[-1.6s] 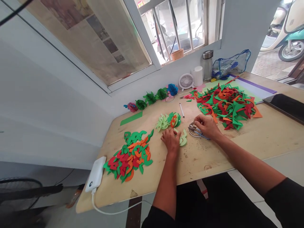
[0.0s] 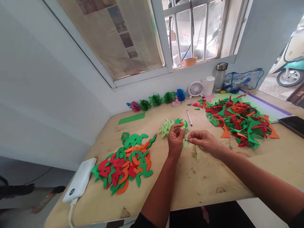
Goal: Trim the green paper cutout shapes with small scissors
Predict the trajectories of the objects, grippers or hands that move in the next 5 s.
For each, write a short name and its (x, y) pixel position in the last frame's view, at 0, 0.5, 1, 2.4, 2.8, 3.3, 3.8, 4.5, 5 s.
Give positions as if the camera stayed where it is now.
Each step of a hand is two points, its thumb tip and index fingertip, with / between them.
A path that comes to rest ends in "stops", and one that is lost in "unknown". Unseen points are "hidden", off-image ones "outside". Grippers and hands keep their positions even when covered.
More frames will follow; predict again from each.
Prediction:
left hand: (186, 128)/(183, 127) (183, 128)/(184, 134) (184, 129)/(184, 137) (190, 135)/(189, 133) (189, 133)/(188, 133) (188, 133)/(187, 133) (186, 134)/(185, 133) (189, 135)/(188, 135) (188, 134)/(187, 135)
right hand: (188, 140)/(189, 143) (189, 136)/(189, 139) (190, 137)/(190, 140) (193, 137)/(193, 140) (192, 136)/(193, 140) (192, 136)/(193, 140) (193, 135)/(194, 137) (190, 136)/(191, 139) (190, 137)/(191, 140)

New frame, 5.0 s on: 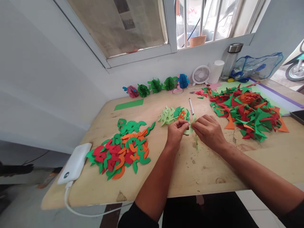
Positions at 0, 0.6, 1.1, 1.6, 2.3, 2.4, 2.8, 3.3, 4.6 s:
light green paper cutout: (190, 129) (189, 128) (188, 126) (191, 125) (192, 125) (192, 126) (190, 132) (190, 132) (191, 135)
right hand: (192, 126)/(193, 130) (194, 126)/(191, 129) (196, 125)/(192, 126) (192, 125)/(197, 130) (192, 125)/(200, 131) (194, 123)/(198, 129) (193, 126)/(195, 132) (196, 124)/(194, 124) (195, 124)/(193, 125)

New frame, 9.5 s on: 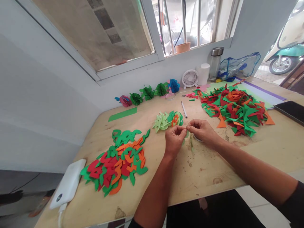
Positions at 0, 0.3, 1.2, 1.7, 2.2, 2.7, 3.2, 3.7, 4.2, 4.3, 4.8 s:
small blue-handled scissors: hidden hidden (211, 141) (211, 141) (211, 141) hidden hidden hidden (208, 142) (207, 141) (204, 139)
right hand: (187, 127)/(188, 130) (189, 124)/(192, 127) (200, 126)/(198, 129) (198, 126)/(198, 129) (197, 126)/(197, 128) (195, 128)/(197, 129) (196, 127)/(198, 129) (196, 127)/(196, 128) (193, 127)/(193, 130) (192, 127)/(192, 130) (192, 127)/(191, 132)

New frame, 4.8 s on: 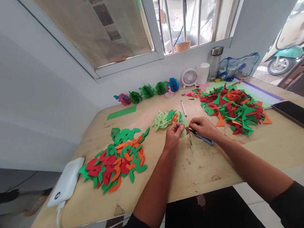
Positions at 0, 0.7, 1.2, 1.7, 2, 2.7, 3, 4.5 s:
light green paper cutout: (184, 130) (184, 130) (185, 130) (185, 130) (186, 130) (187, 130) (185, 130) (184, 124)
right hand: (192, 126)/(190, 130) (193, 124)/(191, 129) (192, 126)/(193, 131) (194, 125)/(193, 128) (193, 124)/(194, 128) (195, 121)/(195, 124) (193, 119)/(194, 123) (187, 123)/(193, 131)

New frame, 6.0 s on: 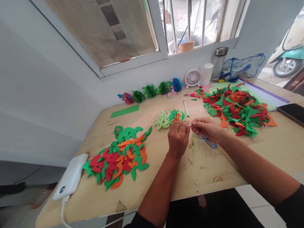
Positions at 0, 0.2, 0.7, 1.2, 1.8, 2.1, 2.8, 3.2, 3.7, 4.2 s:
light green paper cutout: hidden hidden (185, 123) (187, 119) (188, 121) (189, 116) stops
left hand: (189, 127)/(190, 123) (189, 127)/(189, 120) (187, 127)/(186, 117) (190, 126)/(184, 117) (187, 125)/(187, 127) (188, 125)/(189, 127) stops

